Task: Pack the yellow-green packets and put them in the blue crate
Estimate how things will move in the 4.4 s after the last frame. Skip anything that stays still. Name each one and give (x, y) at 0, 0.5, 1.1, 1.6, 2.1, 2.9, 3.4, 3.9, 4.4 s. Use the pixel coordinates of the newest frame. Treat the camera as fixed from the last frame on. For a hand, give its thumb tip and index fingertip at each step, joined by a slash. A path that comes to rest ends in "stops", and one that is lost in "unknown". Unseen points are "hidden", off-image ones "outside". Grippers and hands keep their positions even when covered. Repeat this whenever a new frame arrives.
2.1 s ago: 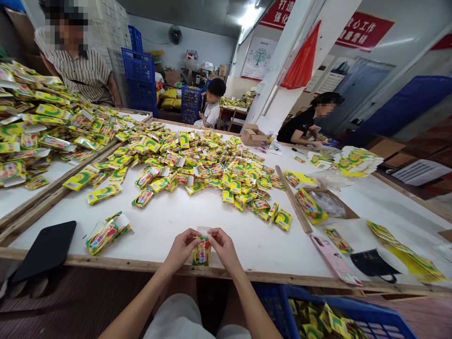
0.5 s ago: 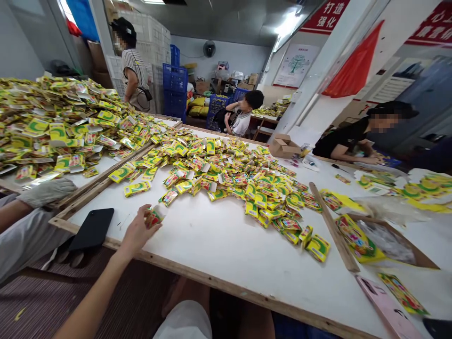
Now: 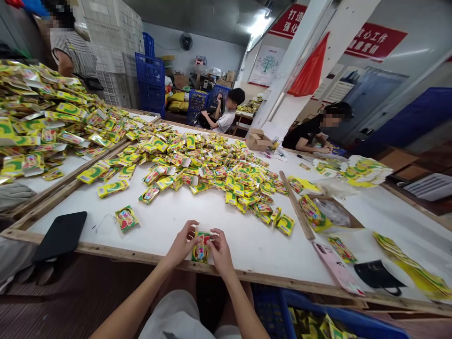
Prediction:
yellow-green packet: (201, 248) (201, 248) (203, 248) (231, 251) hidden hidden hidden hidden hidden
yellow-green packet: (149, 194) (149, 194) (149, 194) (149, 194) (162, 203) (204, 249) (205, 247) (241, 252) hidden
left hand: (201, 239)/(200, 228) (202, 236)/(203, 227) (205, 232)/(205, 233) (187, 224)/(188, 215) (167, 207)/(156, 197) (204, 235)/(207, 232) (207, 232)/(207, 232) (196, 220)/(195, 210) unknown
right hand: (208, 241)/(210, 232) (209, 234)/(210, 227) (208, 232)/(208, 234) (242, 247)/(241, 243) (256, 259)/(256, 256) (211, 236)/(209, 234) (212, 232)/(211, 233) (250, 248)/(249, 245) (271, 268)/(271, 266)

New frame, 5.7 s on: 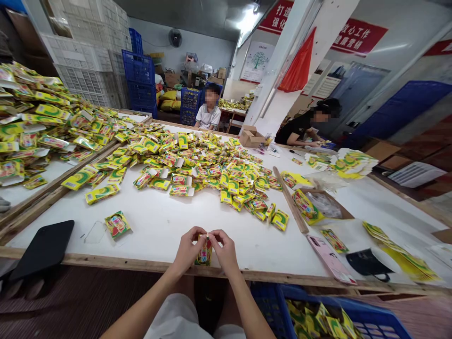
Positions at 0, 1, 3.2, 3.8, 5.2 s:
yellow-green packet: (117, 224) (117, 224) (131, 223) (200, 241) (199, 251)
left hand: (206, 235)/(208, 235) (190, 202)/(190, 188) (137, 225)/(125, 211) (188, 237)/(183, 224) (199, 242)/(201, 239)
right hand: (210, 235)/(209, 236) (275, 269)/(277, 266) (264, 263)/(264, 260) (207, 241)/(208, 233) (208, 240)/(206, 241)

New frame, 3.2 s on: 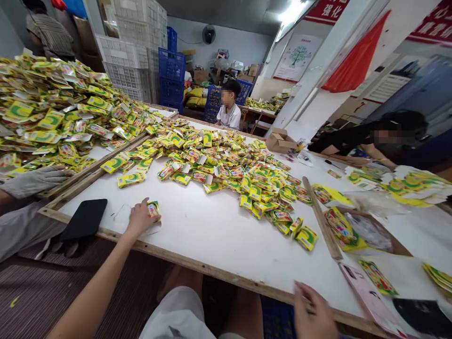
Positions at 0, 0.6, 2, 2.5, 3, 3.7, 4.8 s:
yellow-green packet: (153, 211) (217, 243) (217, 254) (220, 258) (216, 252) (221, 249) hidden
left hand: (158, 214)/(148, 199) (204, 235)/(201, 222) (216, 244)/(218, 241) (213, 254)/(217, 255) (215, 242)/(216, 239) (221, 228)/(219, 234) (189, 155)/(184, 146)
right hand: (285, 283)/(285, 279) (223, 244)/(225, 236) (225, 243)/(223, 244) (227, 256)/(223, 255) (223, 244)/(221, 241) (226, 233)/(222, 236) (314, 239)/(315, 237)

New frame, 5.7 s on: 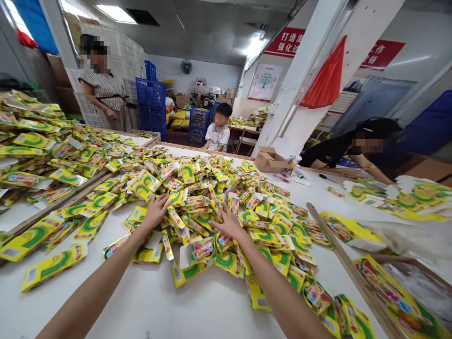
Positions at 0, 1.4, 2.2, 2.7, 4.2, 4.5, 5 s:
left hand: (170, 201)/(172, 195) outside outside outside outside outside outside
right hand: (211, 222)/(217, 209) outside outside outside outside outside outside

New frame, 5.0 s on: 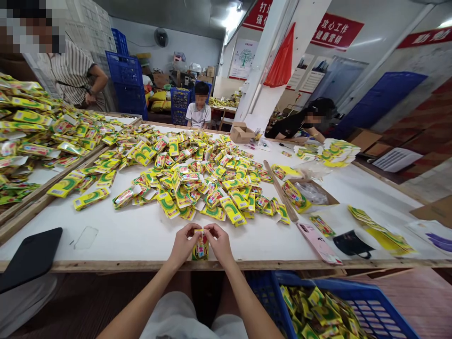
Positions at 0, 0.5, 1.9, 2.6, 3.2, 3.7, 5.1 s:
yellow-green packet: (188, 213) (188, 213) (198, 245) (198, 245) hidden hidden hidden
yellow-green packet: hidden hidden hidden hidden hidden (226, 218) (207, 245)
left hand: (201, 230)/(202, 229) (200, 230)/(202, 230) (195, 233)/(198, 230) (198, 229)/(199, 230) (196, 235)/(197, 233) (196, 233)/(194, 223) (208, 226)/(210, 229)
right hand: (205, 229)/(205, 229) (205, 228)/(205, 231) (203, 232)/(200, 233) (202, 228)/(201, 231) (268, 232)/(270, 229) (229, 219)/(231, 214) (212, 226)/(211, 229)

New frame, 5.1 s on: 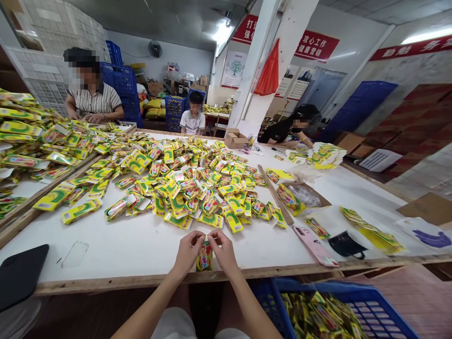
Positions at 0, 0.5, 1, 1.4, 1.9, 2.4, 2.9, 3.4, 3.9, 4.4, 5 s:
yellow-green packet: hidden hidden (187, 206) (202, 237) (200, 255) (200, 260) (199, 258) hidden hidden hidden hidden
yellow-green packet: hidden hidden hidden hidden hidden hidden hidden (185, 208) (199, 257) stops
left hand: (205, 235)/(207, 238) (204, 241)/(206, 239) (192, 207)/(183, 205) (201, 249)/(192, 237) (199, 244)/(203, 240) (199, 243)/(201, 243) (199, 246)/(202, 243) (180, 204)/(184, 196) (198, 247)/(199, 243) (200, 246)/(202, 244) (199, 244)/(201, 243)
right hand: (209, 235)/(208, 238) (214, 244)/(212, 243) (269, 264)/(269, 264) (210, 237)/(215, 227) (207, 246)/(206, 241) (203, 243)/(201, 242) (202, 243)/(200, 243) (305, 271)/(305, 267) (203, 246)/(202, 243) stops

